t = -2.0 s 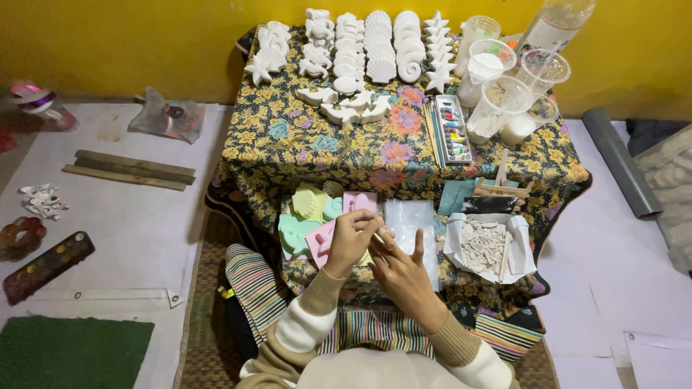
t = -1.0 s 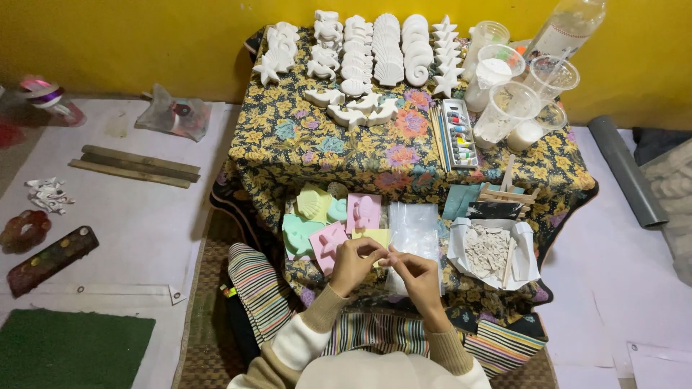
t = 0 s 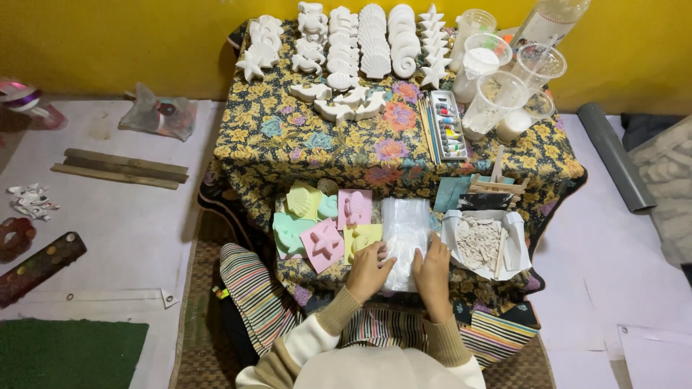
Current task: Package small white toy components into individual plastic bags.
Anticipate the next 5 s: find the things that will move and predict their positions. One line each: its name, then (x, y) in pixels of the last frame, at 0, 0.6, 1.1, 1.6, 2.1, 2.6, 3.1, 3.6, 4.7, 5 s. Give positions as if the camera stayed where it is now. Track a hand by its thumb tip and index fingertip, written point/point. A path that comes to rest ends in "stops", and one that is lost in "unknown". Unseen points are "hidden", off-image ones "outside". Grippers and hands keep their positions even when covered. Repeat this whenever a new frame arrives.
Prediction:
stack of clear plastic bags: (405, 240) (412, 241) (407, 229) (263, 118) (270, 118) (260, 125) stops
yellow square silicone mold: (361, 240) (361, 240) (361, 240) (361, 240) (361, 240) (361, 240) (361, 240) (354, 252) (386, 251) (389, 244)
left hand: (396, 260)/(386, 246) (396, 261)/(386, 227) (384, 238)/(395, 204) (259, 133)/(230, 111) (287, 133)/(244, 111) (381, 212)/(385, 214) (364, 248)/(366, 239) (340, 252)/(347, 246) (347, 224)/(359, 211) (351, 218)/(352, 207)
right hand: (418, 250)/(432, 234) (412, 247)/(422, 238) (414, 234)/(445, 195) (422, 240)/(428, 218) (415, 237)/(419, 218) (364, 253)/(363, 226) (355, 277)/(350, 269) (371, 255)/(371, 238) (387, 259)/(386, 241) (392, 251)/(393, 233)

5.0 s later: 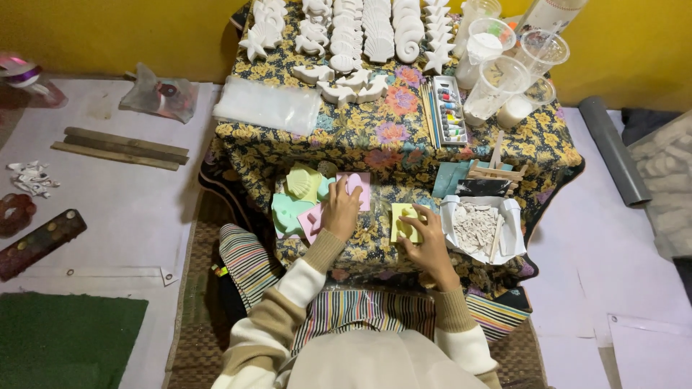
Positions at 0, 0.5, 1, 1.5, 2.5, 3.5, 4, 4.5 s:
yellow square silicone mold: (405, 223) (356, 192) (317, 175) (335, 175) (339, 179) (280, 71) (273, 70) (267, 62)
pink seahorse silicone mold: (355, 190) (317, 175) (295, 179) (308, 174) (306, 165) (332, 182) (313, 167) (289, 130)
yellow shell silicone mold: (303, 182) hidden hidden hidden (297, 147) (356, 182) (317, 200) (294, 103)
left hand: (358, 203)/(359, 193) (321, 187)/(318, 178) (302, 189)/(295, 171) (315, 174)/(294, 167) (316, 176)/(296, 157) (329, 184)/(321, 174) (323, 172)/(317, 170) (281, 129)/(281, 120)
right hand: (399, 238)/(400, 220) (350, 208)/(351, 182) (318, 191)/(317, 167) (334, 190)/(336, 170) (338, 194)/(340, 170) (276, 88)/(281, 64) (269, 89)/(272, 63) (312, 107)/(301, 114)

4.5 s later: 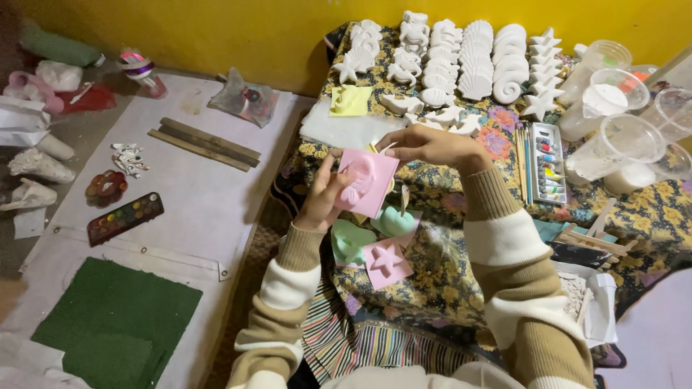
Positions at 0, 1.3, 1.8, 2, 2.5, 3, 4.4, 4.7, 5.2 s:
pink seahorse silicone mold: (363, 182) (380, 87) (367, 83) (354, 83) (350, 90) (355, 84) (378, 73) (377, 75) (375, 83)
yellow shell silicone mold: (373, 151) (371, 111) (373, 104) (373, 102) (376, 86) (375, 88) hidden hidden hidden
left hand: (352, 171)/(351, 158) (371, 67)/(368, 86) (354, 65)/(357, 68) (340, 67)/(343, 69) (333, 85)/(338, 78) (354, 84)/(348, 89) (377, 84)/(372, 68) (384, 89)/(377, 71) (371, 65)/(366, 57)
right hand: (387, 152)/(373, 156) (397, 72)/(394, 61) (388, 79)/(385, 71) (372, 82)/(372, 70) (367, 97)/(371, 63) (370, 97)/(380, 68) (437, 145)/(436, 137) (435, 152)/(433, 145) (445, 153)/(441, 147)

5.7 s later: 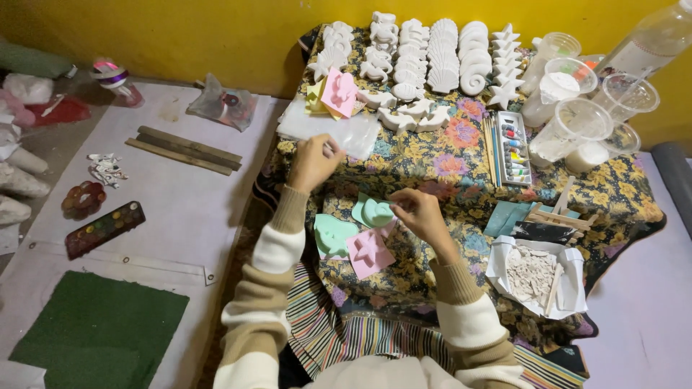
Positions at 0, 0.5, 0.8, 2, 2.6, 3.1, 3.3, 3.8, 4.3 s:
green dolphin silicone mold: (334, 234) (331, 237) (321, 210) (302, 124) (309, 122) (272, 98) (261, 98) (294, 105) (306, 113)
green spiral mold with pink backing: (375, 212) (369, 210) (376, 199) (328, 126) (328, 126) (328, 126) (328, 126) (328, 126) (333, 129)
pink starfish silicone mold: (370, 253) (370, 253) (370, 253) (370, 253) (355, 231) (311, 126) (297, 117) (313, 128) hidden
left hand: (342, 157)/(339, 156) (334, 251)/(331, 238) (324, 225)/(321, 210) (313, 134)/(303, 122) (311, 131)/(300, 117) (291, 105)/(264, 102) (289, 110)/(254, 104) (314, 122)/(290, 107) (329, 119)/(308, 108)
right hand: (393, 208)/(389, 199) (376, 222)/(376, 200) (387, 210)/(385, 189) (369, 173)/(366, 163) (366, 241)/(359, 218) (318, 138)/(312, 110) (295, 128)/(295, 100) (319, 133)/(321, 112) (345, 139)/(344, 119)

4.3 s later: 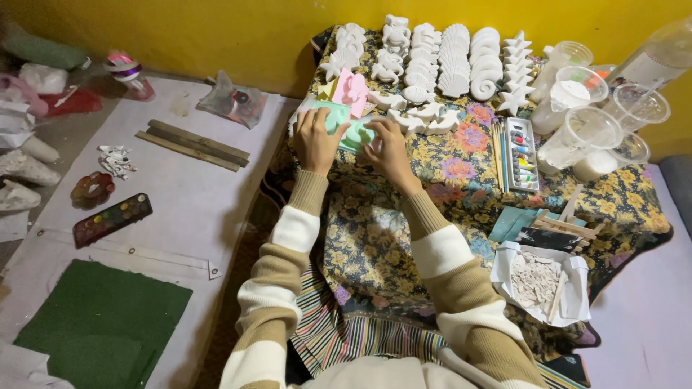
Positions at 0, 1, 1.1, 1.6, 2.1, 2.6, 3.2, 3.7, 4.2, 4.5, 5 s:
green dolphin silicone mold: (328, 117) (315, 141) stops
green spiral mold with pink backing: (359, 134) (354, 148) stops
clear plastic cup: (635, 110) (635, 110) (635, 110) (635, 110) (635, 110) (635, 110) (635, 110) (632, 124) outside (570, 287) (475, 294)
thin stirring stick: hidden hidden hidden hidden hidden hidden hidden (637, 116) outside (576, 266) (459, 311)
left hand: (349, 124)/(329, 112) (408, 234)/(424, 242) (416, 243)/(438, 253) (438, 328)/(439, 319) (433, 322)/(431, 310) (451, 316)/(451, 308) (498, 257)/(524, 241) (453, 218)/(448, 193) (478, 241)/(478, 200) (520, 294)/(510, 232) (477, 261)/(469, 244)
right hand: (363, 144)/(364, 125) (404, 268)/(415, 244) (408, 292)/(412, 266) (417, 331)/(417, 314) (423, 329)/(434, 297) (459, 322)/(444, 292) (593, 259)/(591, 235) (615, 139)/(637, 123) outside (564, 320)/(584, 314) (449, 352)/(479, 336)

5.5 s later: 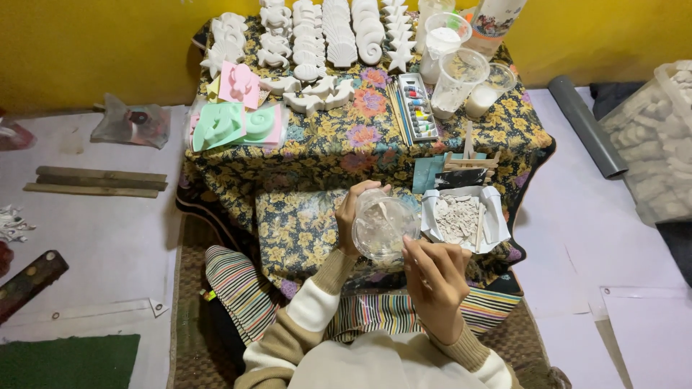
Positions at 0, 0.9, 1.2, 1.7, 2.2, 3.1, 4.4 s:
clear plastic cup: (384, 224) (383, 224) (380, 225) (376, 224) (376, 225) (378, 219) (406, 220)
thin stirring stick: (394, 224) (385, 227) (385, 225) (377, 224) (384, 227) (386, 227) (412, 219)
left hand: (390, 202)/(376, 184) (388, 200)/(370, 184) (384, 203)/(367, 187) (374, 201)/(361, 188) (366, 200)/(355, 193) (375, 197)/(361, 187) (410, 197)/(400, 184)
right hand: (406, 252)/(408, 240) (395, 250)/(397, 239) (399, 240)/(399, 233) (385, 240)/(387, 230) (394, 228)/(391, 225) (395, 233)/(396, 228) (436, 226)/(421, 225)

